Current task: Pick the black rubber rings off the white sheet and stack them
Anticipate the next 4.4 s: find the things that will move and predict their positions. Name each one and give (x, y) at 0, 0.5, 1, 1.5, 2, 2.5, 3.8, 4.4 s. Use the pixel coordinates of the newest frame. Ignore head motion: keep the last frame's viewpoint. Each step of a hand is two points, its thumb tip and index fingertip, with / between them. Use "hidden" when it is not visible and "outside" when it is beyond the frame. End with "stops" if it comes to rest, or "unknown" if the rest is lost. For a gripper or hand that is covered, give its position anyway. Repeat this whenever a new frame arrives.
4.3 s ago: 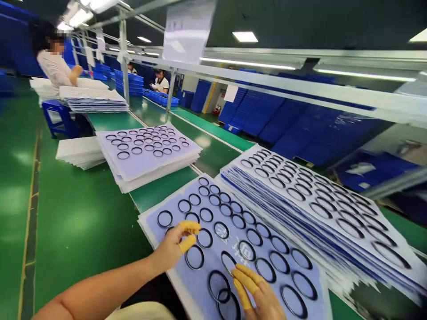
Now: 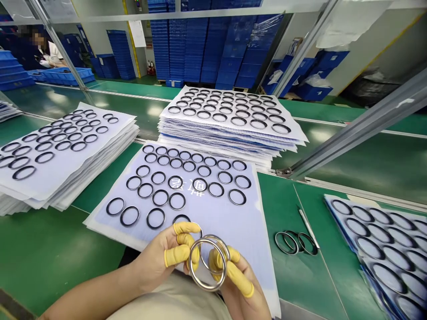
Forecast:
stack of shiny rings: (216, 255) (213, 266) (232, 260) (222, 254) (222, 252) (225, 261) (218, 253) (221, 255)
shiny black ring: (193, 233) (193, 233) (194, 235) (203, 255) (197, 255) (207, 262) hidden hidden
shiny black ring: (181, 225) (181, 225) (181, 225) (181, 225) (181, 225) (181, 225) (199, 270) (205, 268)
left hand: (190, 247)/(199, 232) (192, 251)/(197, 234) (187, 243)/(192, 249) (189, 247)/(189, 233) (187, 277)/(189, 257) (193, 259)/(196, 243) (186, 279)/(196, 245) (191, 273)/(198, 239)
right hand: (228, 260)/(218, 256) (228, 282)/(213, 270) (232, 269)/(225, 264) (211, 264)/(208, 273) (211, 263)/(207, 264) (223, 279)/(212, 273) (215, 261)/(209, 263) (223, 266)/(215, 266)

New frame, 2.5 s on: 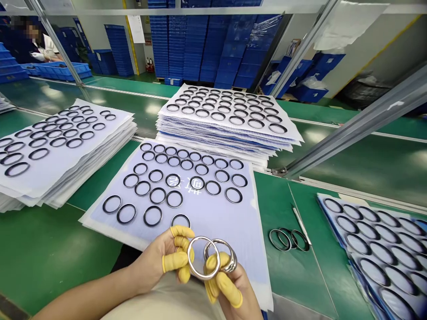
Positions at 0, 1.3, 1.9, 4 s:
stack of shiny rings: (221, 257) (214, 249) (218, 252) hidden
shiny black ring: (181, 224) (196, 266) (202, 265) hidden
shiny black ring: (153, 216) (153, 216) (153, 216) (169, 224)
left hand: (190, 255)/(193, 240) (183, 275)/(193, 241) (188, 269)/(195, 236) (160, 223)/(160, 226)
right hand: (219, 274)/(208, 269) (211, 257)/(205, 260) (219, 262)/(212, 262) unknown

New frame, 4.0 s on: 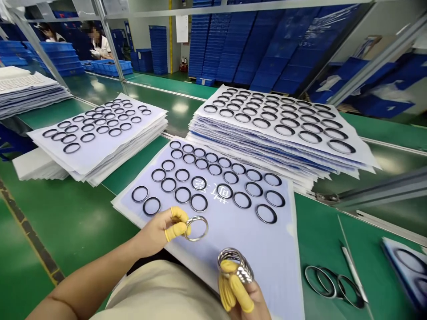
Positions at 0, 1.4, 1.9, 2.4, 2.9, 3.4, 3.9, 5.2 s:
shiny black ring: (151, 206) (151, 206) (161, 211) (206, 269) (209, 275) hidden hidden hidden
shiny black ring: (139, 194) (139, 194) (139, 194) (139, 194) (139, 194) (139, 194) (200, 248) (222, 265)
left hand: (189, 225)/(187, 228) (194, 235)/(195, 225) (157, 213)/(158, 218) (205, 239)/(203, 235) (214, 243)/(209, 236) (145, 199)/(145, 199) (188, 231)/(186, 225) (214, 251)/(212, 244)

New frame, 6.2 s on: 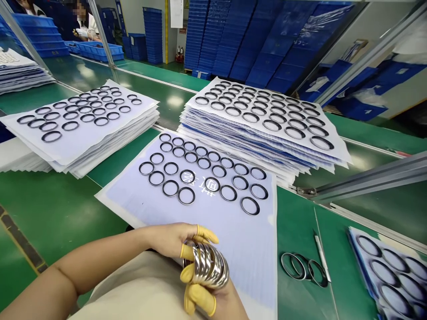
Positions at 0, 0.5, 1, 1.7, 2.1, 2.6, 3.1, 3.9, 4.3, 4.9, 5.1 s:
stack of shiny rings: (209, 265) (205, 257) (208, 255) (219, 274) (218, 274) (215, 274) (210, 268) (214, 269) (218, 270) (216, 267) (215, 266)
left hand: (202, 264)/(217, 242) (203, 246)/(213, 235) (196, 260)/(193, 271) (202, 297)/(207, 312) (209, 255)/(212, 294) (212, 268)/(200, 283) (200, 258)/(209, 272) (163, 315)/(187, 310) (192, 299)/(195, 297) (211, 263)/(201, 282) (215, 273)/(204, 280)
right hand: (191, 286)/(179, 277) (195, 279)/(185, 272) (188, 271)/(181, 271) outside/(189, 250) outside/(207, 240) (199, 315)/(212, 236) outside/(181, 275) outside/(179, 264) outside/(207, 242) (206, 283)/(202, 239) (204, 279)/(200, 240)

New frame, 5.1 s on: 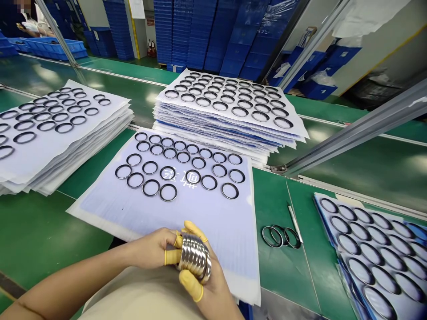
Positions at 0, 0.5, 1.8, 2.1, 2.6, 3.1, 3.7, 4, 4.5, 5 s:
stack of shiny rings: (195, 257) (193, 248) (194, 260) (195, 255) (194, 259) (186, 261) (182, 252) (180, 256) (183, 260) (194, 259)
left hand: (195, 263)/(187, 272) (189, 250)/(190, 255) (153, 307)/(173, 284) (149, 314)/(177, 291) (169, 269)/(177, 289) (188, 259)/(184, 268) (177, 243)/(185, 248) (179, 250)/(184, 252) (154, 261)/(157, 271) (163, 319)/(170, 293)
right hand: (183, 272)/(180, 234) (182, 270)/(175, 246) (169, 282)/(164, 264) (166, 275)/(160, 248) (170, 310)/(175, 238) (163, 291)/(187, 223) (170, 284)/(165, 267) (167, 310)/(154, 275) (163, 305)/(152, 268) (164, 299)/(156, 260)

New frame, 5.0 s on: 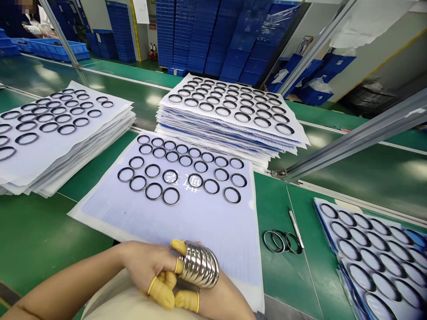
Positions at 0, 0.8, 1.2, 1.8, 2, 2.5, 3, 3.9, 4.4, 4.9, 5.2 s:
stack of shiny rings: (199, 266) (195, 261) (200, 244) (208, 202) (222, 208) (224, 215) (221, 233) (202, 252) (205, 253) (214, 271) (214, 278)
shiny black ring: hidden hidden hidden (189, 200) (189, 200) (189, 200) (205, 230) hidden hidden hidden hidden
left hand: outside/(175, 301) (191, 274)/(193, 279) (196, 262)/(200, 255) (165, 224)/(172, 209) (173, 225)/(182, 210) (186, 215)/(189, 210) (198, 219)/(194, 225) (195, 259)/(194, 277) (189, 265)/(200, 286) (190, 304)/outside (192, 299)/(186, 319)
right hand: (170, 307)/(161, 266) (181, 293)/(165, 264) (197, 254)/(189, 237) (199, 202)/(198, 199) (222, 204)/(216, 200) (221, 214)/(217, 208) (224, 235)/(217, 225) (183, 265)/(174, 251) (184, 269)/(172, 259) (181, 291)/(180, 240) outside/(185, 246)

